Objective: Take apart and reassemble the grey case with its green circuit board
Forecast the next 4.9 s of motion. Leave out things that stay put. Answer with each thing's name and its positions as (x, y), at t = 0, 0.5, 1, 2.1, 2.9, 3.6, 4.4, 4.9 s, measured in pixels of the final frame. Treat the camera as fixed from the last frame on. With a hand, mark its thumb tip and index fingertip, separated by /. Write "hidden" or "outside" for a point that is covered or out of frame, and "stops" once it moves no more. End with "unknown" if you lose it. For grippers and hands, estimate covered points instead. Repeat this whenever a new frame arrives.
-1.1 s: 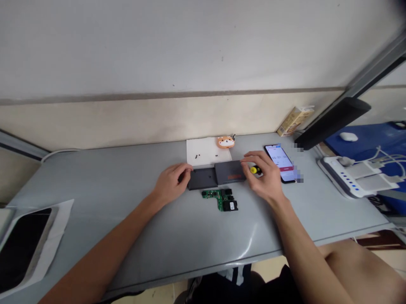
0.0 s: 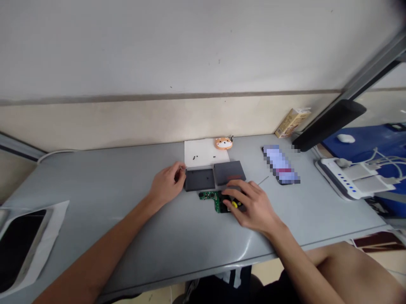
black and yellow screwdriver: (239, 203) (234, 208) (220, 167) (220, 179) (240, 154) (240, 155) (242, 153) (238, 157)
green circuit board: (218, 200) (217, 200) (204, 160) (204, 180) (209, 180) stops
left hand: (182, 172)/(184, 172) (179, 174)/(183, 171) (179, 177)/(184, 177) (182, 176)/(186, 175) (206, 189)/(211, 172) (207, 189)/(211, 173) (207, 189)/(210, 173) (200, 175)/(202, 168)
right hand: (229, 201)/(224, 193) (223, 218)/(220, 198) (211, 176)/(211, 167) (213, 186)/(208, 176) (238, 146)/(236, 153) (239, 146)/(236, 153) (248, 142)/(240, 150) (244, 144)/(235, 155)

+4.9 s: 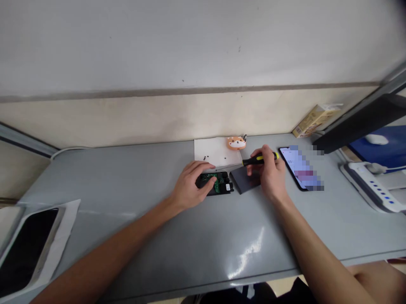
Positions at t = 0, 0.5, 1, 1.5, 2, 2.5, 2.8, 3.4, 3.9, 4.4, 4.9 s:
black and yellow screwdriver: (256, 160) (252, 162) (253, 165) (253, 165) (252, 166) (239, 157) (244, 154) (253, 157) (247, 156) stops
left hand: (213, 178)/(215, 170) (212, 175)/(214, 175) (219, 186)/(222, 174) (221, 191)/(225, 173) (221, 192)/(223, 177) (222, 191)/(222, 184) stops
right hand: (265, 145)/(252, 157) (259, 147)/(248, 160) (252, 159)/(257, 156) (245, 161)/(251, 160) (242, 162)/(249, 161) (226, 158)/(235, 160) (236, 150)/(236, 147) (256, 140)/(248, 150) (257, 143)/(241, 153) (259, 139)/(243, 148) (260, 140)/(240, 151)

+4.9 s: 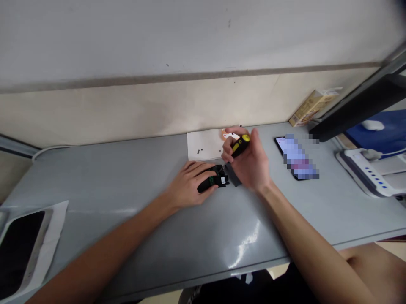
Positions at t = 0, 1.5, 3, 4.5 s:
black and yellow screwdriver: (239, 147) (233, 150) (235, 151) (245, 139)
left hand: (215, 184)/(219, 177) (214, 184)/(218, 176) (214, 184)/(219, 175) (195, 162)/(200, 163)
right hand: (253, 129)/(233, 143) (246, 131)/(232, 138) (244, 133)/(241, 142) (252, 127)/(246, 136)

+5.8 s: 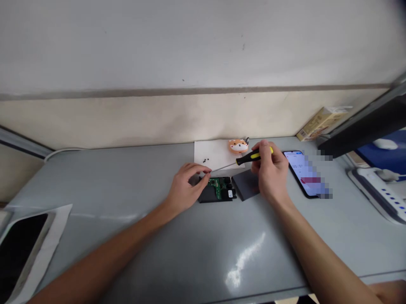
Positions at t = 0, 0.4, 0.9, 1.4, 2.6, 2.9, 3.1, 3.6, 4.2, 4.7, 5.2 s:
black and yellow screwdriver: (250, 157) (248, 157) (238, 164) (233, 166) (226, 159) (224, 159) (224, 161) (217, 155) (215, 160) (219, 159) (219, 158)
left hand: (208, 174)/(211, 173) (205, 175)/(210, 171) (196, 175)/(203, 179) (201, 177)/(207, 181) (195, 169)/(204, 169) (199, 173)/(206, 177) (200, 176)/(206, 181) stops
right hand: (264, 140)/(255, 154) (261, 141)/(253, 155) (245, 150)/(240, 159) (236, 154)/(234, 162) (229, 141)/(226, 149) (223, 145)/(222, 154) (224, 144)/(223, 155) (212, 140)/(215, 150) (222, 142)/(218, 148) (227, 140)/(222, 148) (226, 139)/(222, 147)

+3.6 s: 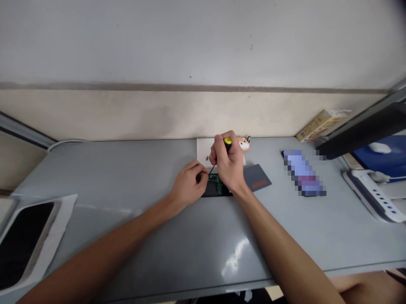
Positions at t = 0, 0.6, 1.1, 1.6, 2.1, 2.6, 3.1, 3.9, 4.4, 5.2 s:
black and yellow screwdriver: (221, 151) (219, 156) (223, 155) (223, 154) (224, 155) (227, 154) (227, 154) (265, 160) (266, 179) (277, 148)
grey case cover with red lettering: (256, 177) (256, 177) (256, 177) (256, 177) (256, 177) (256, 177) (256, 177) (250, 179) (248, 183) (232, 187)
left hand: (203, 172)/(208, 177) (203, 172)/(209, 176) (204, 172)/(209, 176) (203, 172)/(209, 176) (203, 172)/(209, 176) (203, 171)/(209, 175) (202, 171)/(208, 175) (211, 178)/(217, 172) (214, 200)/(221, 169) (220, 204)/(222, 181)
right hand: (218, 137)/(219, 147) (227, 139)/(223, 144) (232, 137)/(226, 145) (231, 136)/(226, 144) (228, 138)/(228, 142) (228, 137)/(231, 143) (225, 140)/(227, 146) (251, 181)/(243, 156) (258, 197)/(248, 177) (304, 131)/(273, 141)

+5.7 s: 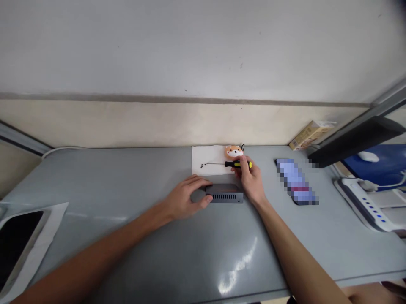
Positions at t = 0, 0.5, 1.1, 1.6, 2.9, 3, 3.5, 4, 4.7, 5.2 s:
black and yellow screwdriver: (235, 164) (248, 162) (243, 170) (244, 171) (231, 165) (235, 164) (270, 168) (267, 170) stops
dark grey case base tray: (215, 195) (221, 191) (222, 191) (222, 192) (221, 192) (221, 192) hidden hidden hidden hidden
grey case cover with red lettering: (225, 193) (221, 184) (223, 184) (224, 184) (221, 184) (221, 184) (233, 186) stops
left hand: (210, 196)/(213, 187) (208, 185)/(211, 182) (207, 192)/(210, 186) (207, 191)/(209, 187) (204, 191)/(207, 191) (204, 191)/(207, 191) (228, 189)/(233, 189) (227, 189)/(234, 187) stops
right hand: (242, 156)/(233, 162) (261, 152)/(247, 160) (253, 154)/(244, 166) (255, 154)/(246, 165) (240, 159)/(230, 162) (245, 157)/(234, 160) (281, 159)/(276, 165) (277, 160)/(273, 167) stops

